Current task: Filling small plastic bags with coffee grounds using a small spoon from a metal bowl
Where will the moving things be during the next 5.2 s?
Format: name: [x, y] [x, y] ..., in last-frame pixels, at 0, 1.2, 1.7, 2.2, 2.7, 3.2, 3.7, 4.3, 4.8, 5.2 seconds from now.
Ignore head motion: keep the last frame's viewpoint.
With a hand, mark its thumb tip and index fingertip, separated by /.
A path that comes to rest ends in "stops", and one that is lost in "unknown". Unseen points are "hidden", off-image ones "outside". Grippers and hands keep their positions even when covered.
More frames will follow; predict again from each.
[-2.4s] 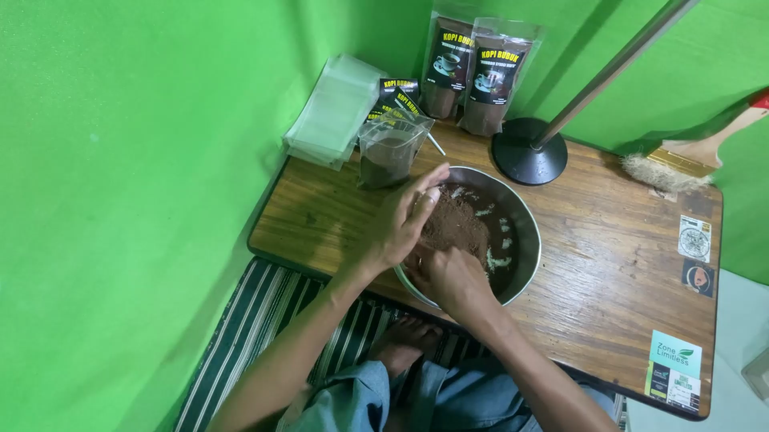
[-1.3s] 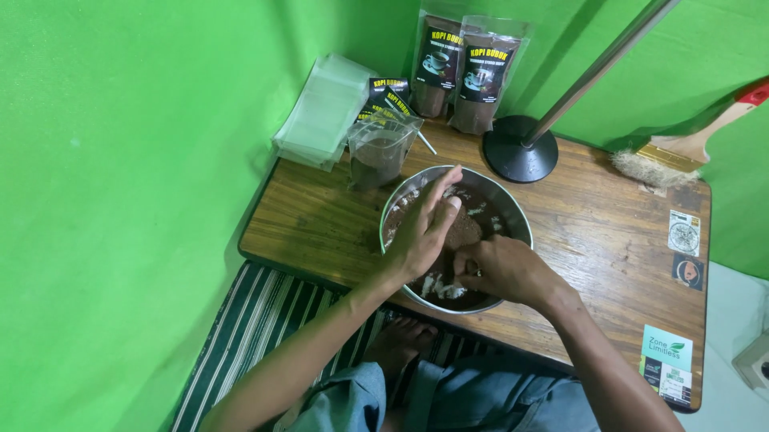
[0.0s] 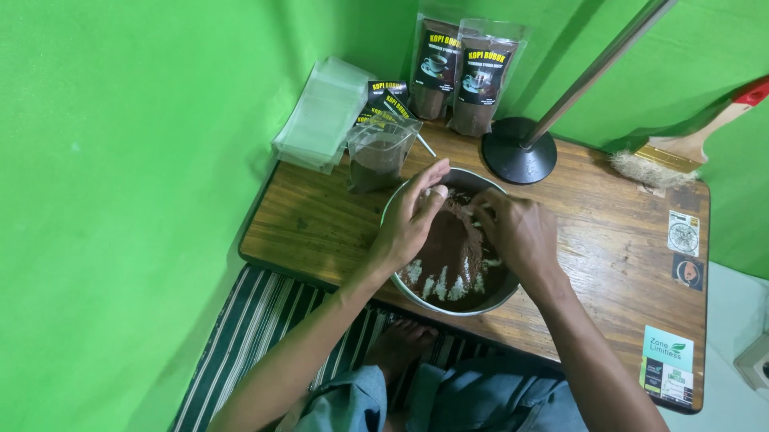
small white plastic spoon: hidden hidden hidden [421, 223] [423, 234] [425, 243] [432, 250] [437, 247] [448, 261] [466, 275]
left hand: [446, 191]/[450, 162] [432, 189]/[444, 158] [425, 199]/[441, 170] [407, 187]/[426, 155] [427, 195]/[448, 165] [427, 199]/[444, 171] [419, 194]/[439, 167] [438, 205]/[455, 177] [453, 199]/[464, 169] [451, 200]/[461, 172]
right hand: [478, 213]/[482, 207] [430, 210]/[441, 213] [432, 227]/[428, 222] [435, 224]/[432, 222] [415, 247]/[423, 252] [434, 247]/[428, 227] [448, 255]/[438, 248] [457, 246]/[451, 233] [466, 258]/[454, 241] [475, 270]/[465, 258]

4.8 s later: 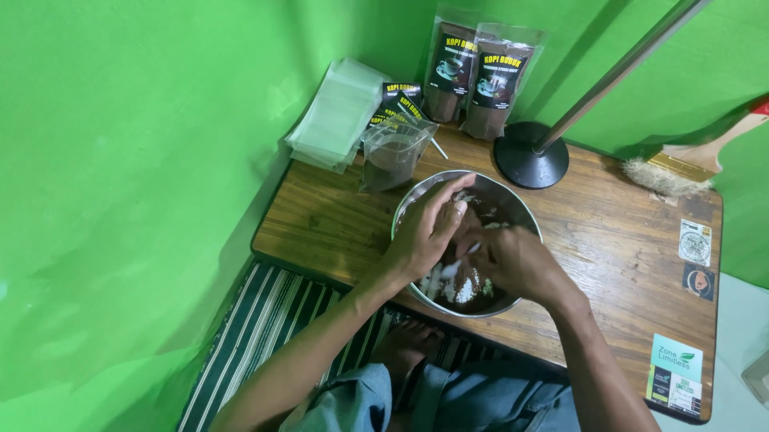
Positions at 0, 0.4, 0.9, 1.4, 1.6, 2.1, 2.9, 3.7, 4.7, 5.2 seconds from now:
small white plastic spoon: [457, 264] [474, 278] [462, 290] [481, 245] [488, 288] [487, 274] [484, 251] hidden hidden hidden
left hand: [466, 202]/[477, 173] [463, 203]/[473, 176] [464, 208]/[474, 182] [482, 223]/[491, 193] [484, 220]/[489, 188] [482, 217]/[485, 185] [493, 221]/[498, 195] [499, 195]/[503, 169] [506, 185]/[486, 208] [500, 195]/[480, 213]
right hand: [475, 261]/[462, 244] [484, 274]/[473, 261] [465, 280]/[456, 269] [491, 254]/[490, 234] [493, 290]/[491, 275] [486, 260]/[490, 250] [500, 254]/[503, 244] [518, 236]/[522, 237] [506, 234]/[510, 233] [499, 234]/[501, 230]

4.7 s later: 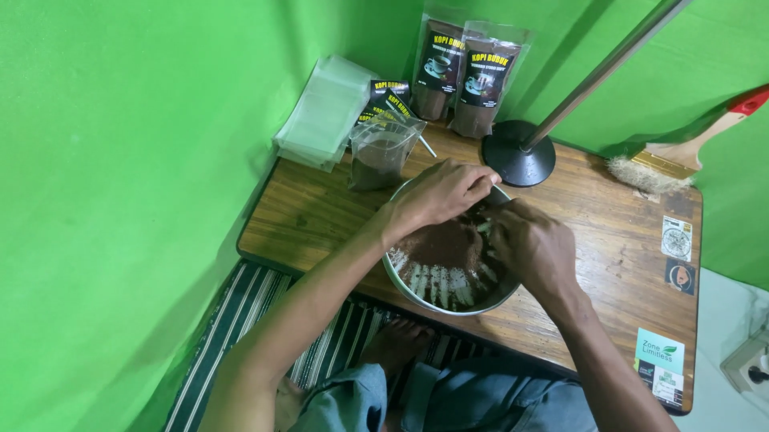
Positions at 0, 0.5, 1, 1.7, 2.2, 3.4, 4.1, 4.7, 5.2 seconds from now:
left hand: [493, 178]/[474, 202] [487, 188]/[468, 206] [480, 186]/[474, 201] [465, 184]/[464, 185] [445, 179]/[459, 179] [428, 184]/[441, 175] [427, 186]/[439, 174] [429, 194]/[444, 176] [425, 194]/[438, 173]
right hand: [494, 228]/[499, 226] [487, 227]/[490, 224] [496, 215]/[493, 215] [479, 207]/[472, 209] [466, 216]/[464, 217] [442, 207]/[436, 199] [434, 214]/[434, 211] [433, 217]/[440, 211] [424, 223]/[424, 222]

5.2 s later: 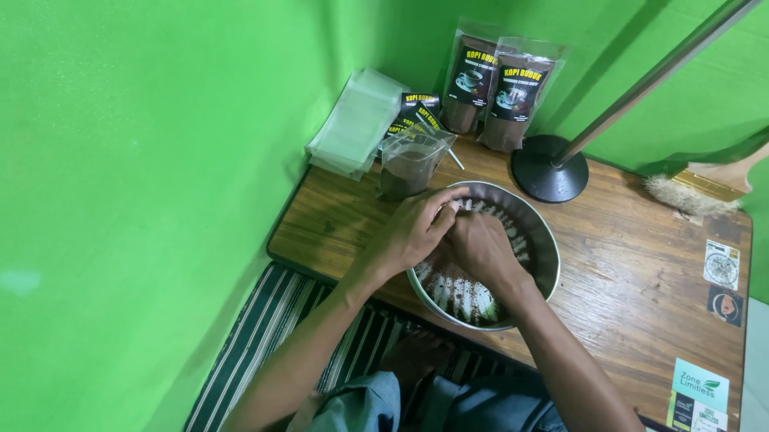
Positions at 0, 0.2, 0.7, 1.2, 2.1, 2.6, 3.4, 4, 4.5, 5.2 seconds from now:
small white plastic spoon: hidden [456, 231] hidden hidden [456, 247] [452, 263] [471, 291] [466, 282] [488, 259] [497, 263]
left hand: [454, 209]/[467, 189] [439, 201]/[455, 184] [456, 201]/[470, 178] [474, 212]/[488, 194] [466, 201]/[482, 182] [462, 193]/[479, 179] [473, 206]/[490, 197] [484, 224]/[498, 212] [476, 202]/[489, 192] [492, 212]/[505, 194]
right hand: [449, 237]/[449, 236] [472, 231]/[466, 229] [451, 238]/[450, 238] [451, 255]/[449, 248] [475, 248]/[470, 244] [474, 255]/[461, 258] [491, 283]/[479, 282] [475, 274]/[472, 262] [504, 260]/[497, 246] [514, 266]/[510, 254]

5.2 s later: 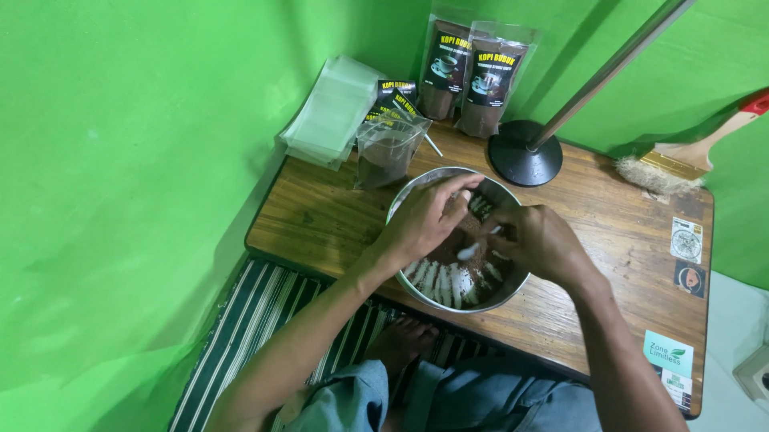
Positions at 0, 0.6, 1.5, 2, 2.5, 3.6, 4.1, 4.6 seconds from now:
small white plastic spoon: [475, 247] [485, 277] [488, 262] [489, 254] hidden hidden hidden hidden
left hand: [467, 196]/[479, 178] [468, 199]/[480, 182] [471, 198]/[477, 170] [464, 199]/[470, 172] [468, 203]/[473, 178] [462, 199]/[471, 175] [458, 197]/[464, 172] [448, 190]/[459, 160]
right hand: [491, 250]/[486, 238] [490, 261]/[486, 249] [510, 235]/[509, 222] [521, 241]/[523, 232] [489, 239]/[490, 232] [504, 218]/[508, 220] [489, 219]/[490, 216] [490, 208]/[485, 210]

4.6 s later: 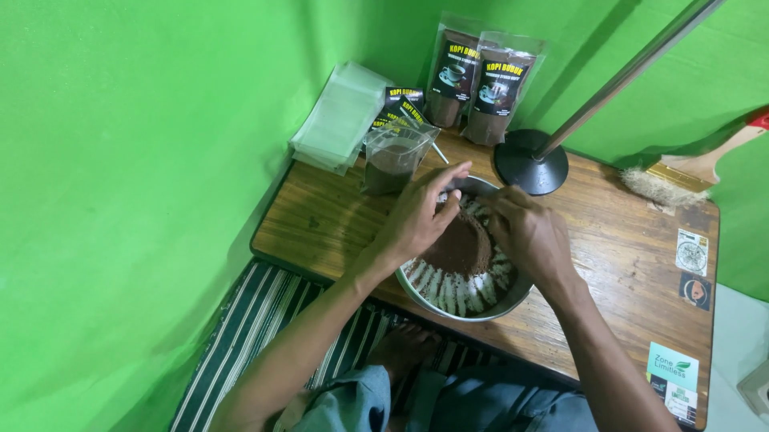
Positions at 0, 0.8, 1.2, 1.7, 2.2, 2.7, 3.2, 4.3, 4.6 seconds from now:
small white plastic spoon: hidden hidden [500, 212] [478, 221] [490, 215] [502, 208] hidden hidden hidden
open clear bag of coffee grounds: [394, 158] [394, 158] [394, 158] [394, 158] [394, 158] [396, 147] [395, 118] [463, 178] [469, 173]
left hand: [455, 195]/[466, 165] [450, 192]/[467, 161] [442, 190]/[458, 160] [448, 203]/[463, 176] [389, 168]/[378, 141] [395, 180]/[371, 129] [427, 162]/[367, 91] [467, 220]/[459, 212] [478, 212]/[462, 215]
right hand: [497, 214]/[491, 215] [466, 213]/[461, 215] [519, 204]/[507, 204] [491, 216]/[490, 208] [462, 186]/[462, 167] [428, 165]/[431, 150] [423, 156]/[420, 142] [452, 248]/[467, 212] [439, 258]/[443, 233]

